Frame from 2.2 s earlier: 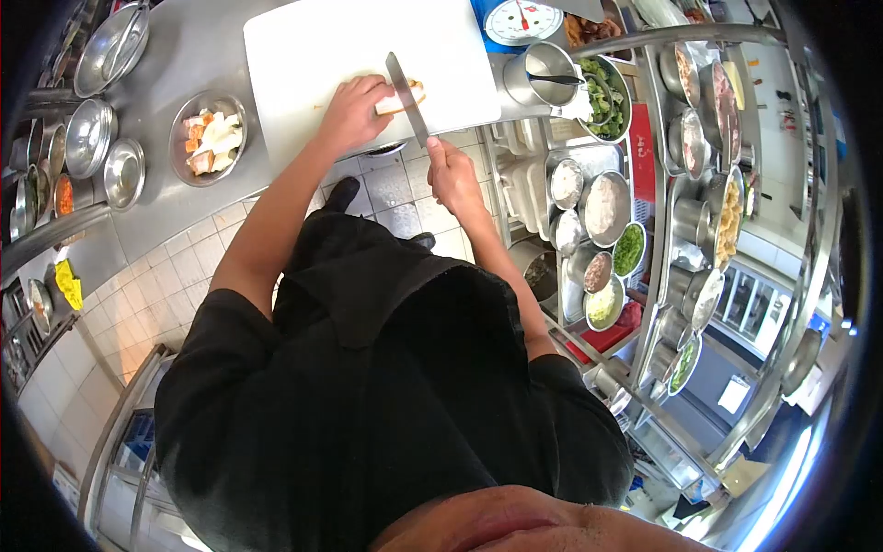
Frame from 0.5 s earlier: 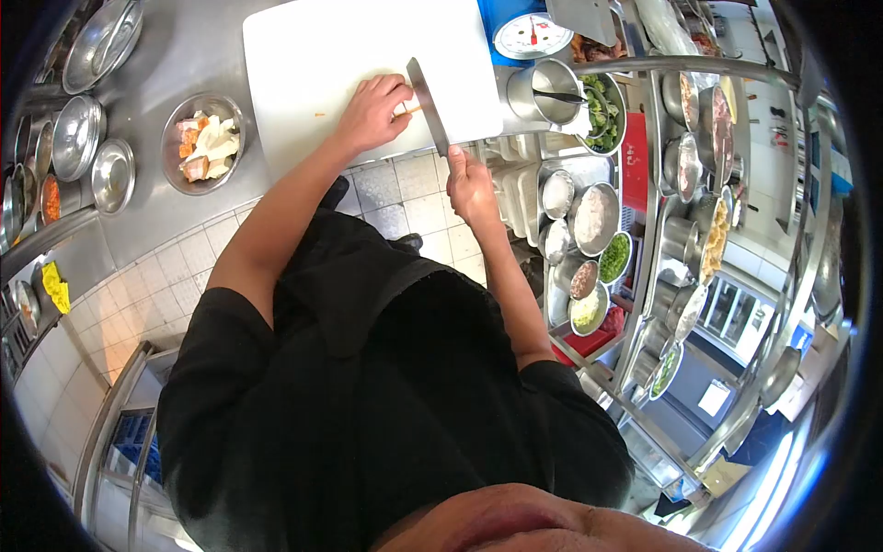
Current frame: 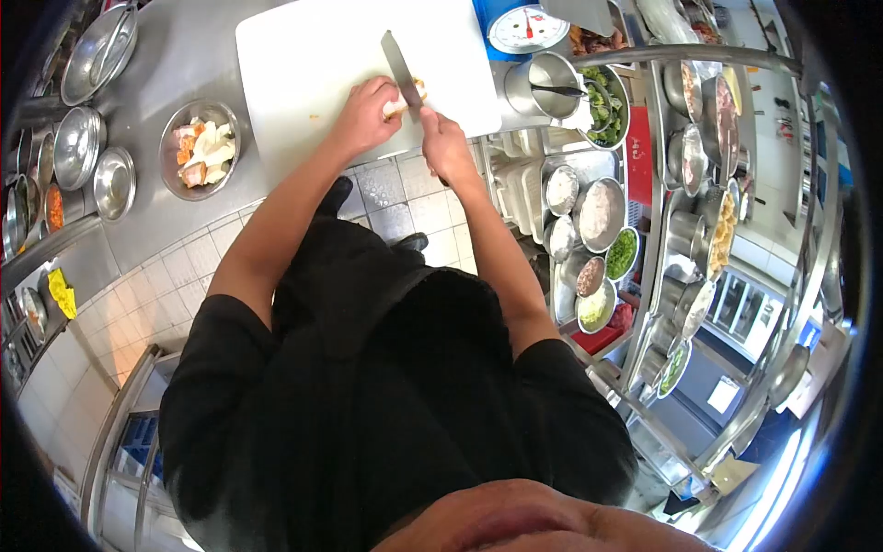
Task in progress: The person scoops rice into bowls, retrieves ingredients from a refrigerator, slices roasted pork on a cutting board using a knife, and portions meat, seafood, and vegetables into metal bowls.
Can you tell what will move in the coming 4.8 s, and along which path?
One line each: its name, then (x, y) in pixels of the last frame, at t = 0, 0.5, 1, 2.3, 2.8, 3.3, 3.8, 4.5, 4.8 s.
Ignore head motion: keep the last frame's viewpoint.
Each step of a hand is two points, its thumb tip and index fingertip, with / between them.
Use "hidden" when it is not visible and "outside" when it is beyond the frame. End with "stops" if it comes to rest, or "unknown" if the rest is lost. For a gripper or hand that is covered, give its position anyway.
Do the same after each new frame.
cleaver with red handle: (404, 77) (451, 60) stops
piece of roasted pork: (402, 101) (378, 96) (177, 171) hidden hidden hidden hidden hidden hidden
steel bowl for battered pieces: (77, 148) (77, 148) (77, 148) (324, 87) (335, 74) (614, 145) (658, 202) (712, 227) (722, 237)
left hand: (394, 115)/(401, 94) (382, 105)/(381, 85) (124, 148)/(100, 144) (269, 100)/(275, 95) (299, 61)/(305, 47) (627, 166)/(625, 146) (668, 211)/(671, 205) (728, 233)/(727, 230) (732, 240)/(730, 240)
right hand: (432, 107)/(428, 128) (447, 103)/(461, 80) (392, 114)/(388, 108) (439, 238)/(443, 226) (577, 292)/(568, 294) (729, 270)/(731, 268) (721, 247)/(724, 244) (728, 238)/(737, 232) (753, 265)/(755, 252)

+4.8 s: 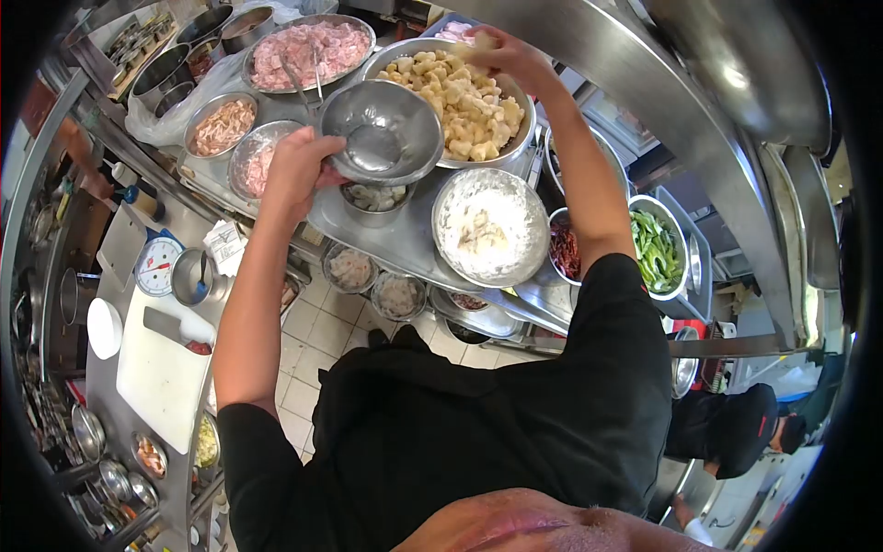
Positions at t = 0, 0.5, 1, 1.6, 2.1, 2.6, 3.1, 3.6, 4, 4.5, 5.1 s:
steel bowl for battered pieces: (379, 132) (349, 181) (362, 183) (369, 172) (378, 171) (300, 240) (280, 319) (313, 305) (309, 309) (303, 292) (292, 298)
battered fried pieces: (472, 51) (347, 189) (356, 196) (363, 186) hidden hidden hidden hidden hidden hidden hidden
battered fried pieces: hidden hidden hidden (456, 59) (371, 173) (297, 247) (282, 325) (313, 311) (310, 314) (303, 298) (293, 305)
left hand: (341, 139)/(338, 143) (313, 203)/(315, 202) (327, 205)/(328, 204) (333, 194)/(333, 192) (342, 189)/(343, 183) (270, 277)/(267, 274) (260, 353)/(256, 351) (287, 335)/(285, 330) (286, 339)/(284, 331) (280, 323)/(277, 318) (271, 329)/(269, 322)
right hand: (473, 58)/(463, 43) (416, 85)/(411, 65) (431, 107)/(422, 93) (463, 50)/(451, 61) (388, 159)/(381, 134) (421, 79)/(415, 64) (481, 110)/(482, 76) (505, 149)/(494, 105) (495, 147)/(494, 122) (498, 124)/(488, 102) (506, 116)/(512, 113)

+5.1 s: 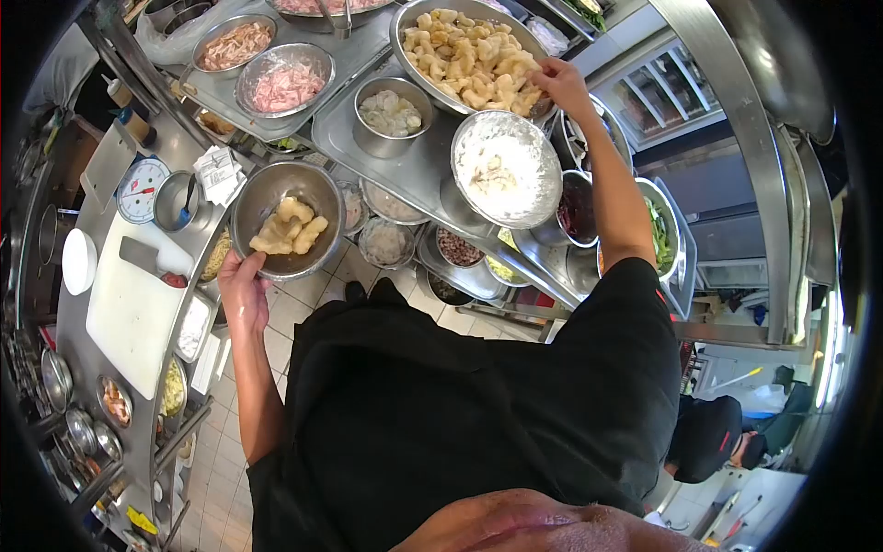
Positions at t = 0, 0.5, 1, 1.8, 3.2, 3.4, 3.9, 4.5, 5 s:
steel bowl of pork and vegetables: (115, 402) (115, 402) (115, 402) (115, 409) outside outside hidden hidden hidden
steel bowl for battered pieces: (287, 219) (289, 218) (219, 298) (194, 542) outside outside hidden hidden hidden
battered fried pieces: (287, 226) (290, 223) (233, 291) hidden hidden hidden hidden hidden hidden
battered fried piece: (535, 75) (541, 68) (239, 186) hidden hidden hidden hidden hidden hidden
left hand: (260, 251)/(258, 243) (262, 249)/(258, 249) (221, 316)/(217, 308) (213, 535)/(214, 536) outside outside outside unknown
right hand: (531, 72)/(536, 72) (548, 59)/(543, 57) (243, 193)/(238, 178) (123, 394)/(128, 389) outside outside outside unknown

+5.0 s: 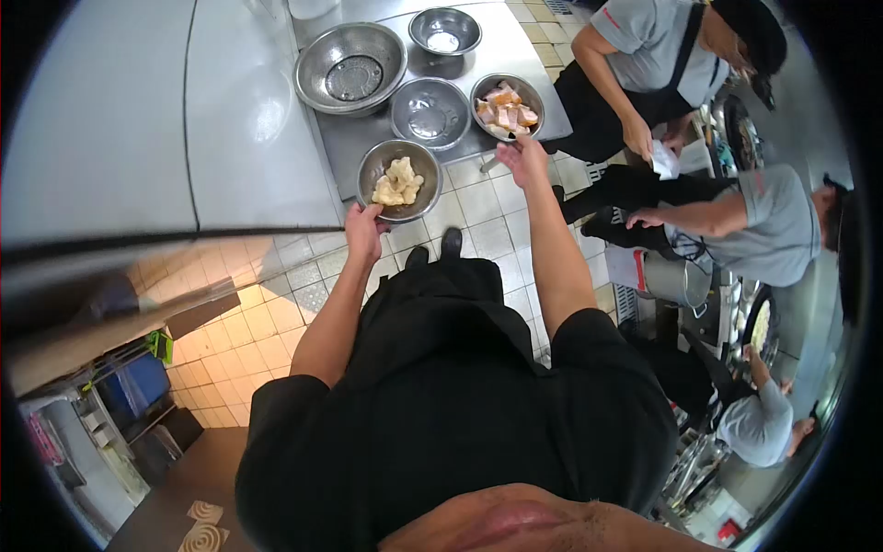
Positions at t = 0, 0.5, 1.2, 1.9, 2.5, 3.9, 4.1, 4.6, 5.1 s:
steel bowl of pork and vegetables: (506, 108) (521, 78) (521, 78) (521, 78) (521, 78) hidden hidden hidden hidden
steel bowl for battered pieces: (399, 181) (397, 150) (489, 89) (489, 89) hidden hidden hidden hidden hidden
empty steel bowl: (429, 113) (447, 101) (507, 161) (505, 221) (470, 428) (448, 538) (467, 541) (499, 549) outside
small empty steel bowl: (444, 33) (444, 33) (448, 28) (352, 6) (453, 112) hidden hidden hidden hidden
left hand: (380, 206)/(375, 200) (377, 183)/(376, 182) (472, 58)/(465, 46) (404, 20)/(398, 18) (491, 191)/(501, 183) outside outside outside outside
right hand: (520, 133)/(516, 138) (467, 120)/(467, 119) (531, 188)/(529, 187) (509, 257)/(506, 257) (451, 453)/(452, 445) (437, 537)/(441, 534) (455, 542)/(459, 538) (487, 551)/(489, 548) outside

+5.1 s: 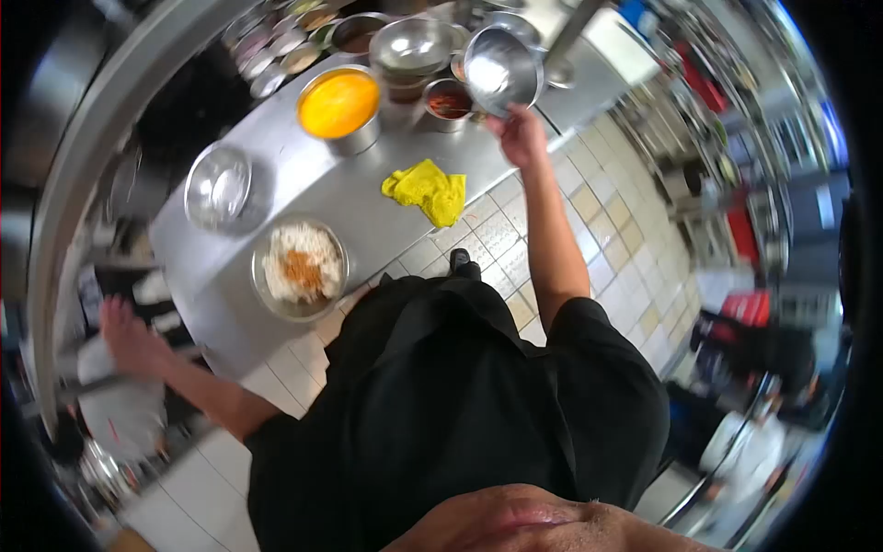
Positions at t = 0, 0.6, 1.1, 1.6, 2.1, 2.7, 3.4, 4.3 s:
empty steel bowl: (501, 70) (509, 34) stops
perforated steel colander: (218, 186) (219, 188) (288, 185) (400, 178) stops
white square plate: hidden hidden hidden hidden (279, 332) hidden hidden (309, 367)
yellow cloth: (426, 190) (426, 190) (438, 159) (475, 161) hidden hidden hidden hidden
left hand: (121, 321)/(111, 303) (219, 222)/(226, 228) (270, 236)/(266, 235) (382, 271)/(398, 281) (283, 341)/(286, 342) (260, 327)/(257, 324) (273, 360)/(270, 356) (324, 396)/(316, 391)
right hand: (512, 107)/(502, 105) (518, 43)/(507, 42) (445, 174)/(435, 153) (491, 184)/(492, 177) (351, 303)/(354, 298) (304, 285)/(308, 281) (304, 291)/(307, 285) (313, 283)/(314, 274)

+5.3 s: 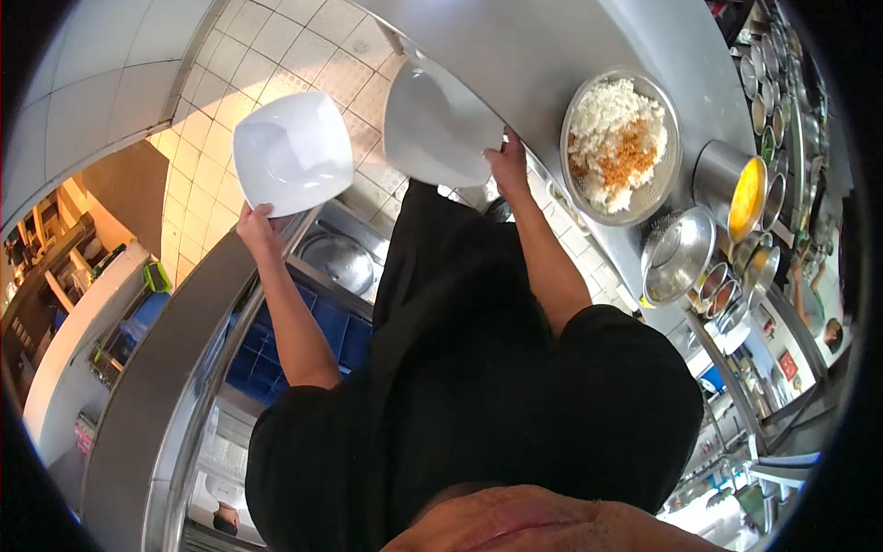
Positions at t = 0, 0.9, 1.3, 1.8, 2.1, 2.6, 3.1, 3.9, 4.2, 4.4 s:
perforated steel colander: (677, 255) (677, 255) (677, 255) (677, 255) (677, 255) (677, 255) (677, 255) (641, 374) (623, 418) (605, 433)
white square plate: (292, 153) outside outside outside outside outside outside hidden hidden hidden
white square plate: (441, 124) (742, 80) (713, 69) (713, 74) (713, 74) (713, 74) (713, 74) hidden hidden hidden
left hand: (269, 208)/(262, 190) (408, 15)/outside outside (655, 77)/(641, 76) (663, 338)/(677, 326) (647, 332)/(627, 313) (647, 249)/(616, 228) (629, 372)/(628, 369) (620, 416)/(620, 413) (610, 428)/(611, 426)
right hand: (486, 151)/(493, 135) (735, 142)/(741, 128) (722, 116)/(723, 109) (663, 345)/(666, 331) (591, 359)/(597, 347) (540, 375)/(539, 370) (553, 375)/(552, 372) (567, 416)/(566, 413) (564, 436)/(565, 431) (557, 448)/(556, 444)

